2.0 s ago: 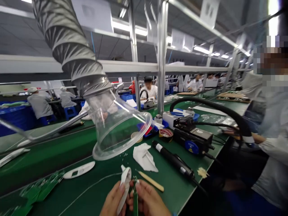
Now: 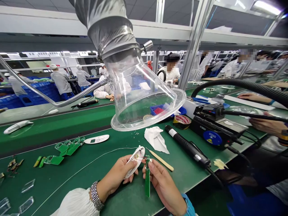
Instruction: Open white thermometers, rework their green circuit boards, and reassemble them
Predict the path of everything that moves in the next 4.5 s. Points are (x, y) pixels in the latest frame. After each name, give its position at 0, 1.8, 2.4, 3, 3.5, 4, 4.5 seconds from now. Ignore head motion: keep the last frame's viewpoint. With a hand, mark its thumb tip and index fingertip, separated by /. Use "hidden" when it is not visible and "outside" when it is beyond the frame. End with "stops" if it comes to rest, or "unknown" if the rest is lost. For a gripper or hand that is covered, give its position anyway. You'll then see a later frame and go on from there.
white thermometer shell: (135, 162) (138, 169) (140, 172) (141, 172) (143, 174) (143, 176) (146, 177)
green circuit board with display: (148, 178) (151, 193) (152, 193) (155, 192) (157, 199) (157, 203) (158, 203)
black electric screwdriver: (189, 147) (199, 153) (179, 142) (175, 149) (203, 164) (196, 167) (188, 171)
left hand: (139, 160)/(141, 160) (137, 170)/(145, 163) (137, 171)/(147, 170) (139, 171)/(147, 170) (144, 179)/(148, 165) (147, 181)/(152, 175) (144, 174)/(150, 180)
right hand: (149, 160)/(142, 161) (238, 144)/(186, 109) (187, 143)/(167, 125) (176, 157)/(158, 133) (241, 150)/(206, 120) unknown

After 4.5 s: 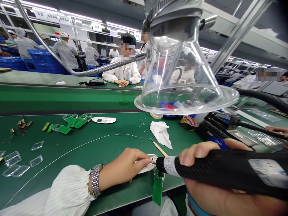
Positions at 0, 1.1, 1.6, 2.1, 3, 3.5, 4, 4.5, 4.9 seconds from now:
white thermometer shell: (147, 164) (146, 161) (148, 162) (145, 157) (134, 163) stops
green circuit board with display: (158, 187) (162, 182) (161, 182) (156, 181) (155, 169) stops
black electric screwdriver: (227, 169) (222, 176) (238, 178) (251, 180) outside (199, 158) (198, 150) stops
left hand: (151, 161)/(154, 167) (152, 156)/(151, 164) (150, 161)/(152, 167) (151, 166)/(159, 162) (151, 129)/(149, 130) (148, 127)/(148, 128) (144, 124)/(143, 125) (143, 123)/(142, 125) (149, 134)/(147, 131)
right hand: (285, 184)/(232, 141) (232, 178)/(199, 149) unknown

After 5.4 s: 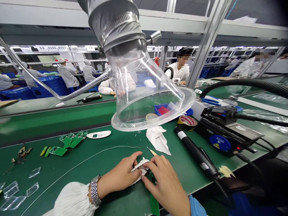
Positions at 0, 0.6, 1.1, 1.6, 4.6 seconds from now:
white thermometer shell: (138, 170) (137, 175) (132, 181) (134, 169) (134, 158)
green circuit board with display: (153, 193) (147, 184) (137, 183) (125, 154) (123, 155)
left hand: (143, 170)/(143, 153) (148, 177)/(150, 157) (145, 173)/(150, 168) (146, 171)/(143, 153) (132, 166)/(135, 147)
right hand: (145, 174)/(144, 171) (155, 155)/(149, 157) (148, 153)/(141, 162) (149, 151)/(148, 164) unknown

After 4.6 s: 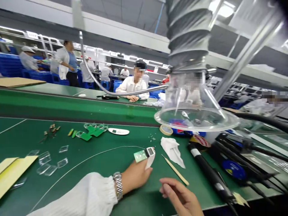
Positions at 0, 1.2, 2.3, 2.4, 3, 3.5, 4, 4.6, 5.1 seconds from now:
white thermometer shell: (149, 161) (146, 175) (145, 179) stops
green circuit board with display: (144, 155) (169, 170) (170, 168) stops
black soldering iron: (259, 155) (259, 155) (272, 191) (231, 197) (185, 193) stops
left hand: (152, 167)/(155, 150) (157, 161)/(156, 162) (154, 161)/(153, 166) stops

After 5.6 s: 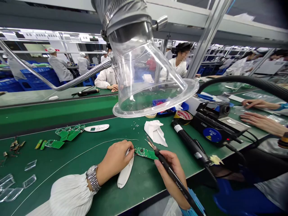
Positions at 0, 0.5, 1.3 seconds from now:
green circuit board with display: (147, 154) (146, 159) (144, 162)
black soldering iron: (169, 170) (156, 171) (165, 170)
right hand: (158, 160)/(159, 153) (147, 165)/(145, 155) (155, 163)/(155, 163)

